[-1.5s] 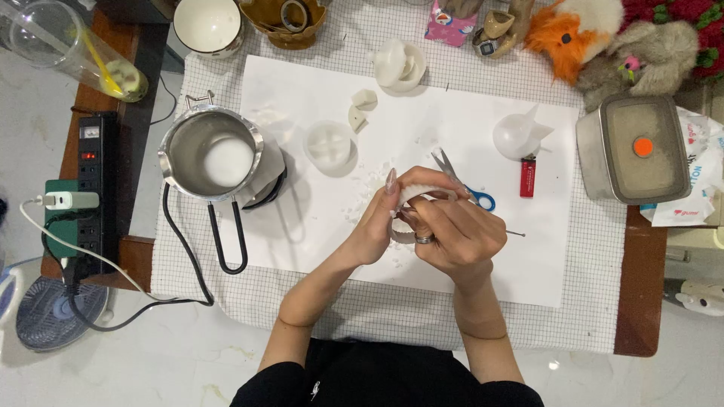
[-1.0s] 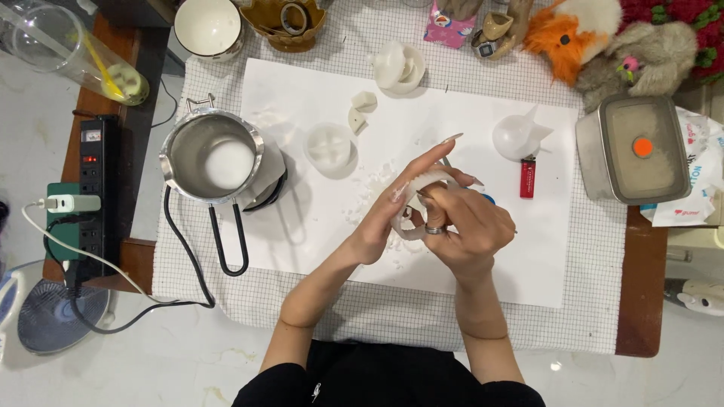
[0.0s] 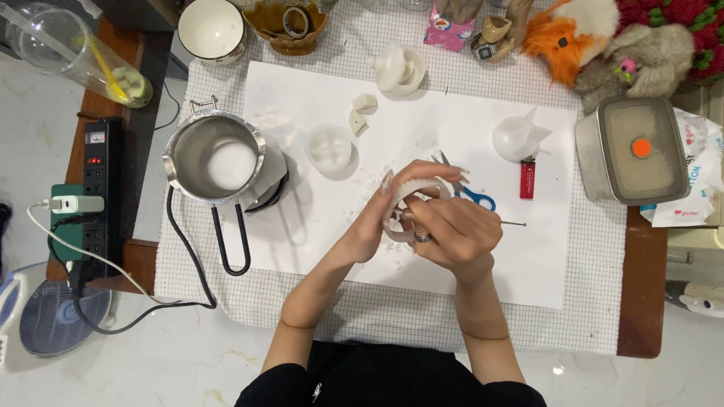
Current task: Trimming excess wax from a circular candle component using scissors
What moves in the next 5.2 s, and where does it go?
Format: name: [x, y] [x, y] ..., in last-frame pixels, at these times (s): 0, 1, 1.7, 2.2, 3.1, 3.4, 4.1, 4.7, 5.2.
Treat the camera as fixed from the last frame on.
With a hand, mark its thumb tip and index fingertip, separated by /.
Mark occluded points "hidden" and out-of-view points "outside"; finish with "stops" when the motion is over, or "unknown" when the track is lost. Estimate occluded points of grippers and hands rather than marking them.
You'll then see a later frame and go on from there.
left hand: [388, 176]/[456, 168] [399, 188]/[464, 175] [395, 185]/[462, 162] [395, 184]/[461, 184] [403, 186]/[459, 172] [407, 184]/[458, 174] [390, 191]/[463, 143] [403, 190]/[465, 180] [400, 186]/[461, 183]
right hand: [417, 199]/[412, 210] [424, 199]/[414, 212] [427, 195]/[423, 207] [413, 210]/[412, 220] [424, 198]/[424, 210] [419, 204]/[421, 212] [425, 197]/[423, 207] [436, 194]/[426, 208] [431, 198]/[424, 217]

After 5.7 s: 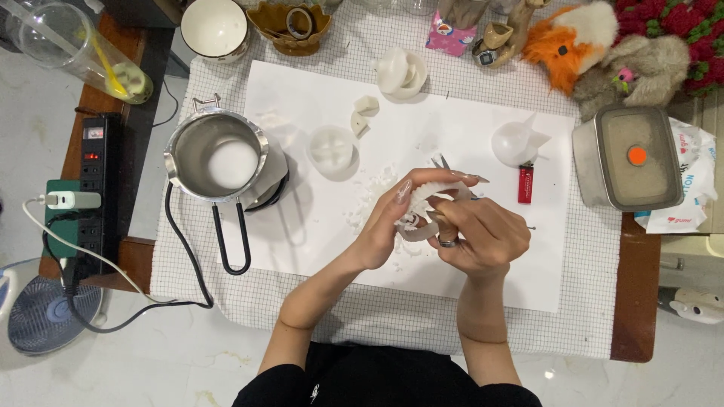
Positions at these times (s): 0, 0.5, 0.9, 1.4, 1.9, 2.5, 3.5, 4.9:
left hand: [406, 187]/[458, 175] [412, 192]/[462, 189] [417, 198]/[463, 196] [415, 198]/[468, 152] [405, 195]/[473, 188] [400, 203]/[470, 173] [405, 200]/[466, 190] [401, 203]/[463, 190]
right hand: [439, 206]/[438, 211] [436, 205]/[430, 222] [435, 210]/[427, 227] [444, 200]/[439, 213] [438, 210]/[426, 223] [451, 201]/[439, 215] [438, 211]/[439, 223] [444, 213]/[426, 231]

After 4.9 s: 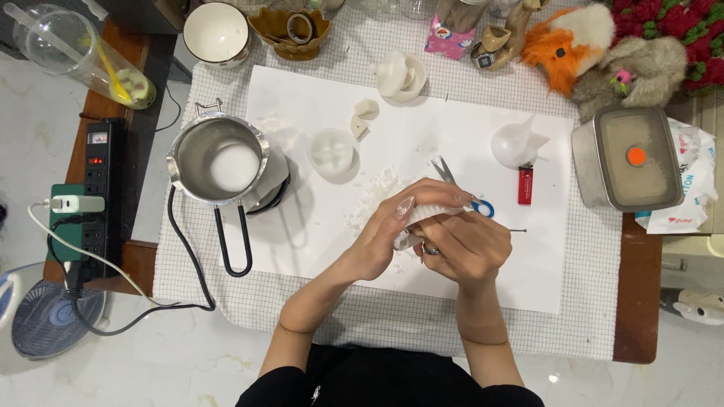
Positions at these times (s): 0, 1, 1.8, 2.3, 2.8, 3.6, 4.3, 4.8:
white ridged wax ring: [427, 222] [440, 213] [429, 218] [428, 221] [429, 222] [383, 177] [424, 210] [420, 214]
thin metal carving tool: [466, 228] [478, 226] [466, 225] [466, 228] [468, 229] [503, 230] [468, 219] [463, 222]
left hand: [398, 206]/[459, 191] [411, 211]/[465, 171] [406, 208]/[464, 193] [405, 204]/[463, 201] [408, 202]/[465, 207] [335, 154]/[403, 131] [400, 183]/[458, 180] [403, 190]/[461, 186]
right hand: [442, 215]/[424, 233] [448, 216]/[440, 223] [435, 216]/[432, 228] [437, 216]/[426, 234] [438, 223]/[421, 234] [452, 238]/[460, 231] [426, 203]/[426, 202] [423, 215]/[424, 214]

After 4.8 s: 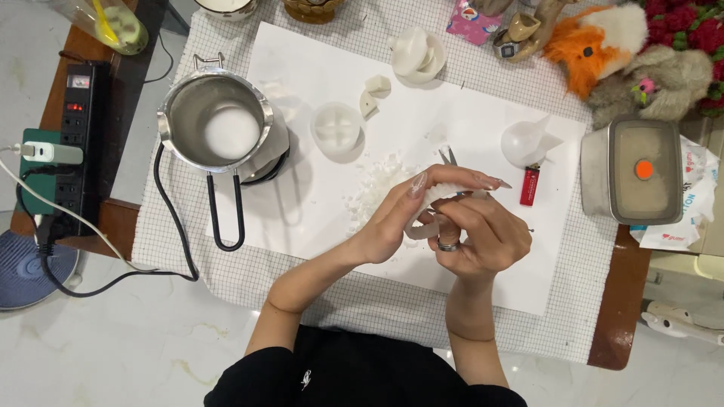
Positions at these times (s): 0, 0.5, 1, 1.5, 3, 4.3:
left hand: [424, 180]/[485, 182] [425, 177]/[479, 184] [424, 181]/[484, 200] [423, 184]/[493, 162] [430, 176]/[492, 178] [429, 182]/[492, 192]

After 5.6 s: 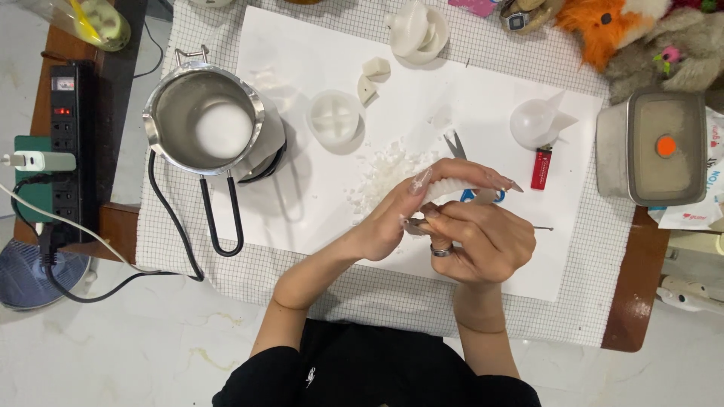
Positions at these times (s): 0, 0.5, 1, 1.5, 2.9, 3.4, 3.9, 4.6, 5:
white ridged wax ring: [441, 203] [452, 198] [452, 206] [448, 208] [453, 209] [448, 211] [458, 206] [454, 209] [453, 209]
thin metal carving tool: [477, 225] [503, 212] [501, 212] [491, 222] [489, 221] [486, 227] [499, 222] [488, 221] [490, 225]
left hand: [426, 185]/[496, 186] [424, 182]/[496, 155] [434, 184]/[497, 177] [433, 187]/[490, 190] [431, 190]/[505, 181] [427, 190]/[503, 190] [441, 191]/[507, 169] [436, 191]/[509, 180] [440, 186]/[508, 184]
right hand: [454, 226]/[435, 213] [470, 196]/[472, 195] [468, 199]/[473, 194] [444, 205]/[451, 204] [454, 207]/[453, 206] [460, 218]/[439, 219] [459, 200]/[465, 206] [463, 211]/[445, 214] [463, 218]/[439, 215]

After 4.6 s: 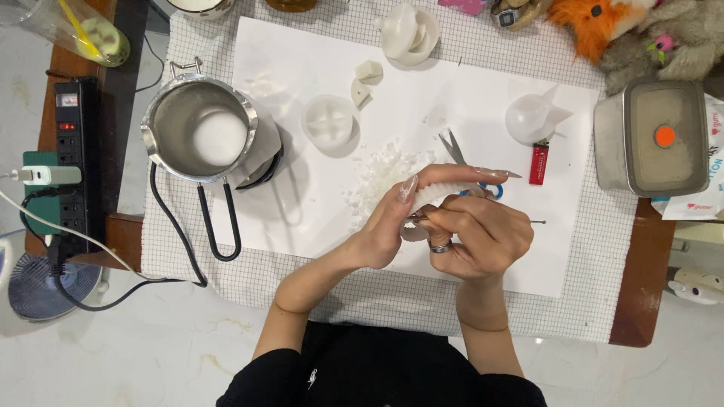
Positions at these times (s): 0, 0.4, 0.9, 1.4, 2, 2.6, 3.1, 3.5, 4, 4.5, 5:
white ridged wax ring: [437, 208] [435, 208] [441, 189] [438, 200] [436, 201] [435, 203] [435, 201] [400, 134] [411, 155] [404, 167] [426, 167]
thin metal carving tool: [477, 219] [479, 223] [473, 209] [479, 215] [475, 215] [473, 214] [477, 217] [514, 215] [519, 217] [507, 204] [497, 206]
left hand: [415, 192]/[492, 177] [419, 186]/[491, 182] [414, 184]/[485, 158] [413, 178]/[487, 173] [408, 182]/[488, 176] [407, 182]/[484, 176] [415, 175]/[489, 171] [384, 147]/[390, 68] [456, 177]/[415, 105] [454, 194]/[393, 142] [456, 181]/[421, 152]
right hand: [452, 210]/[434, 214] [452, 217]/[428, 215] [429, 184]/[435, 189] [433, 198]/[438, 206] [428, 197]/[426, 208] [432, 199]/[431, 213] [418, 212]/[419, 221] [444, 213]/[468, 219] [450, 188]/[448, 183] [451, 177]/[466, 192] [435, 183]/[446, 153]

